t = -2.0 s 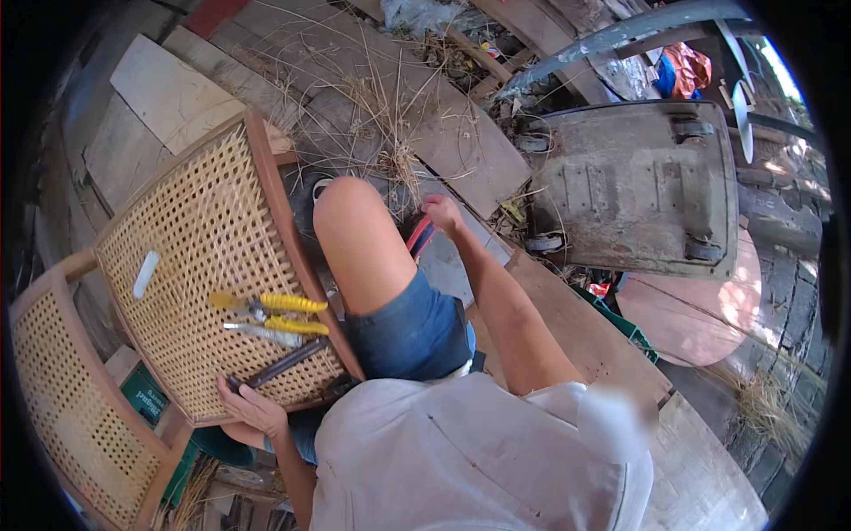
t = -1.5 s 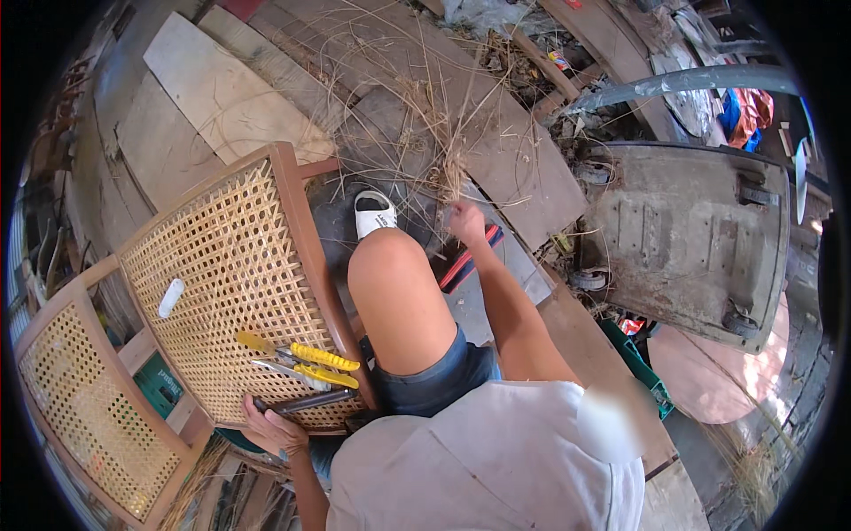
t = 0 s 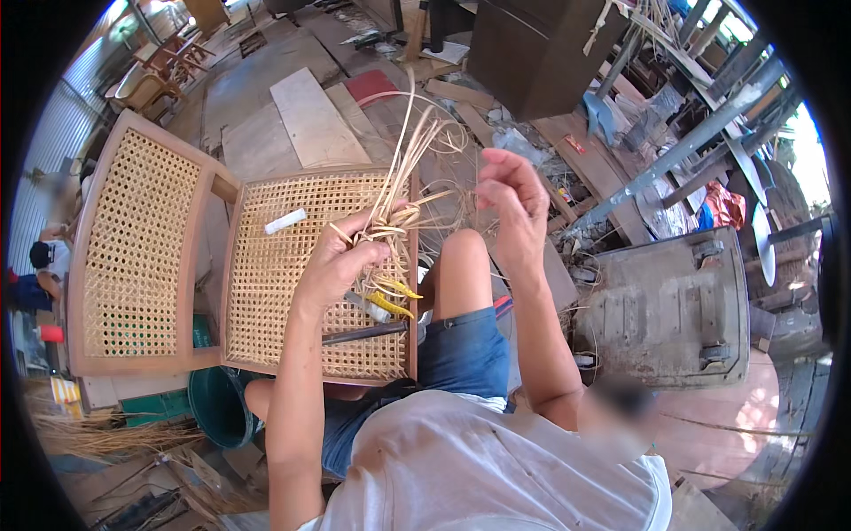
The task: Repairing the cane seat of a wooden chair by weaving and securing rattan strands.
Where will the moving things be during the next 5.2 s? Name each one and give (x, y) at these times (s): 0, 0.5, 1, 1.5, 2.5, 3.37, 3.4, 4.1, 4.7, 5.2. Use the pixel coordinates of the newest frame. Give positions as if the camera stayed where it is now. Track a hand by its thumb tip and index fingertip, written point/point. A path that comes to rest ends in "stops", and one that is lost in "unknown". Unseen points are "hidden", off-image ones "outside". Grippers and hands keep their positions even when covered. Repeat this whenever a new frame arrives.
tangled bundle of rattan strands: (383, 223) (339, 207) (362, 199) (395, 179) (360, 174) (307, 157) (307, 156) (296, 208) (284, 217) (290, 226)
left hand: (384, 251)/(402, 209) (334, 239)/(314, 202) (313, 240)/(301, 219) (270, 272)/(262, 258) (359, 161)/(375, 162) (332, 156)/(312, 141) (331, 157)/(312, 142) (318, 218)/(303, 196) (291, 224)/(286, 211) (311, 236)/(286, 210)
right hand: (476, 177)/(469, 158) (393, 182)/(394, 173) (427, 168)/(425, 159) (462, 144)/(479, 134) (442, 157)/(440, 146) (384, 247)/(373, 228) (382, 250)/(372, 231) (397, 61)/(384, 59) (441, 53)/(426, 54) (337, 196)/(340, 205)

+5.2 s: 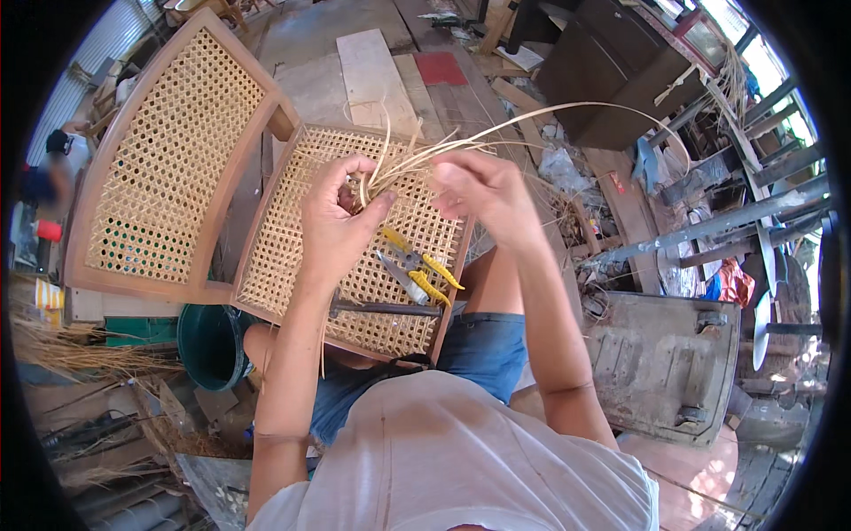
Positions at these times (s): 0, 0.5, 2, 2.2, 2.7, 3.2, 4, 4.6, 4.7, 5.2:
tangled bundle of rattan strands: (372, 183) (398, 186) (394, 198) (397, 200) (354, 162) (339, 160) (280, 142) (282, 152) (287, 153) (291, 154)
left hand: (391, 200)/(374, 165) (389, 210)/(367, 151) (380, 207)/(370, 174) (384, 206)/(375, 175) (357, 172)/(342, 153) (340, 175)/(319, 153) (279, 159)/(266, 151) (263, 159)/(273, 143) (268, 161)/(279, 141) (277, 167)/(284, 155)
right hand: (440, 171)/(434, 179) (445, 165)/(441, 170) (415, 184)/(409, 187) (408, 182)/(400, 187) (483, 251)/(478, 238) (373, 229)/(371, 225) (623, 303)/(619, 299) (603, 270)/(602, 263) (582, 251)/(575, 245) (445, 247)/(433, 239)

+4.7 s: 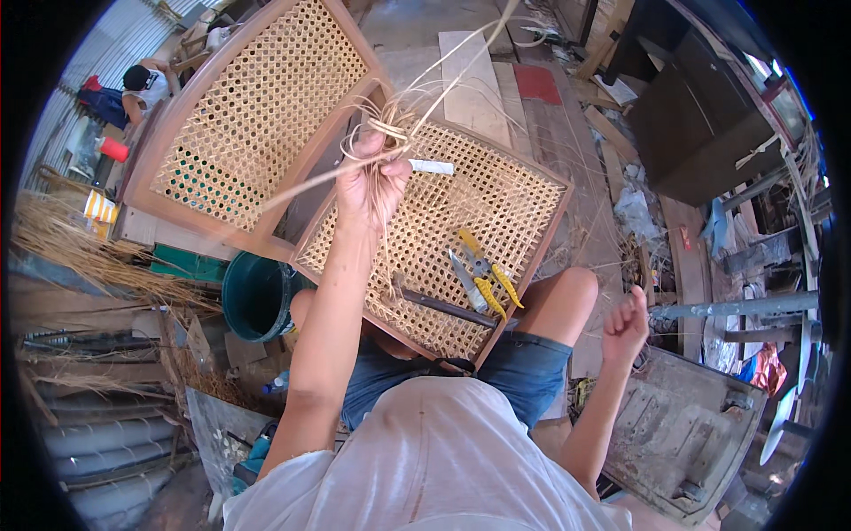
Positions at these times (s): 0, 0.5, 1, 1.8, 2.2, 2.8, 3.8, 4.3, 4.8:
tangled bundle of rattan strands: (387, 133) (393, 135) (370, 141) (398, 193) (402, 205) (403, 202) (411, 203) (346, 184) (328, 212)
left hand: (366, 136)/(381, 119) (376, 144)/(385, 134) (350, 152)/(361, 141) (380, 190)/(390, 168) (387, 197)/(399, 182) (386, 200)/(395, 180) (406, 214)/(409, 191) (291, 209)/(297, 179) (285, 231)/(285, 211)
right hand: (642, 299)/(637, 292) (518, 263)/(508, 252) (421, 327)/(427, 322) (489, 118)/(481, 102) (493, 124)/(480, 112) (494, 153)/(490, 137) (449, 192)/(456, 182) (552, 148)/(551, 144) (518, 147)/(515, 140)

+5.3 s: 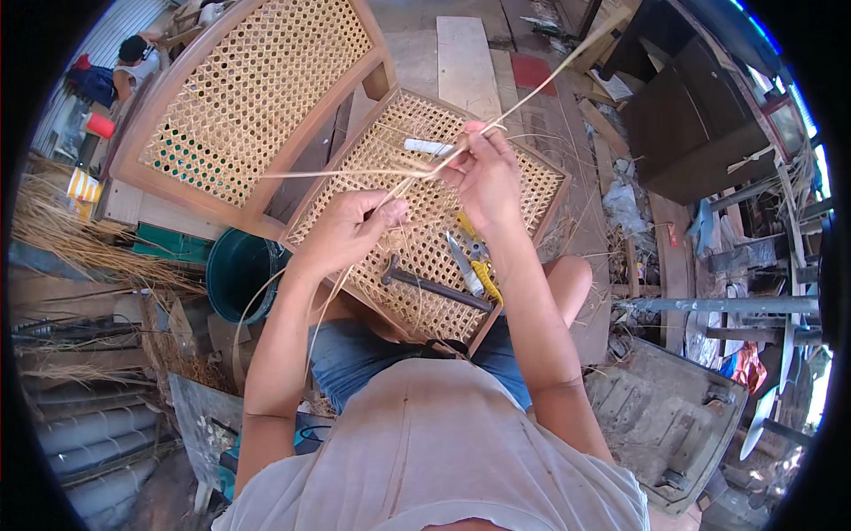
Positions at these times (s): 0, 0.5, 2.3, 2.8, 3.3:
tangled bundle of rattan strands: (392, 212) (309, 248) hidden hidden (70, 377)
left hand: (400, 211)/(389, 220) (309, 225)/(313, 241) unknown
right hand: (476, 135)/(470, 130) (494, 126)/(490, 138) (522, 73)/(526, 72) (418, 227)/(403, 203) (407, 214)/(404, 219)

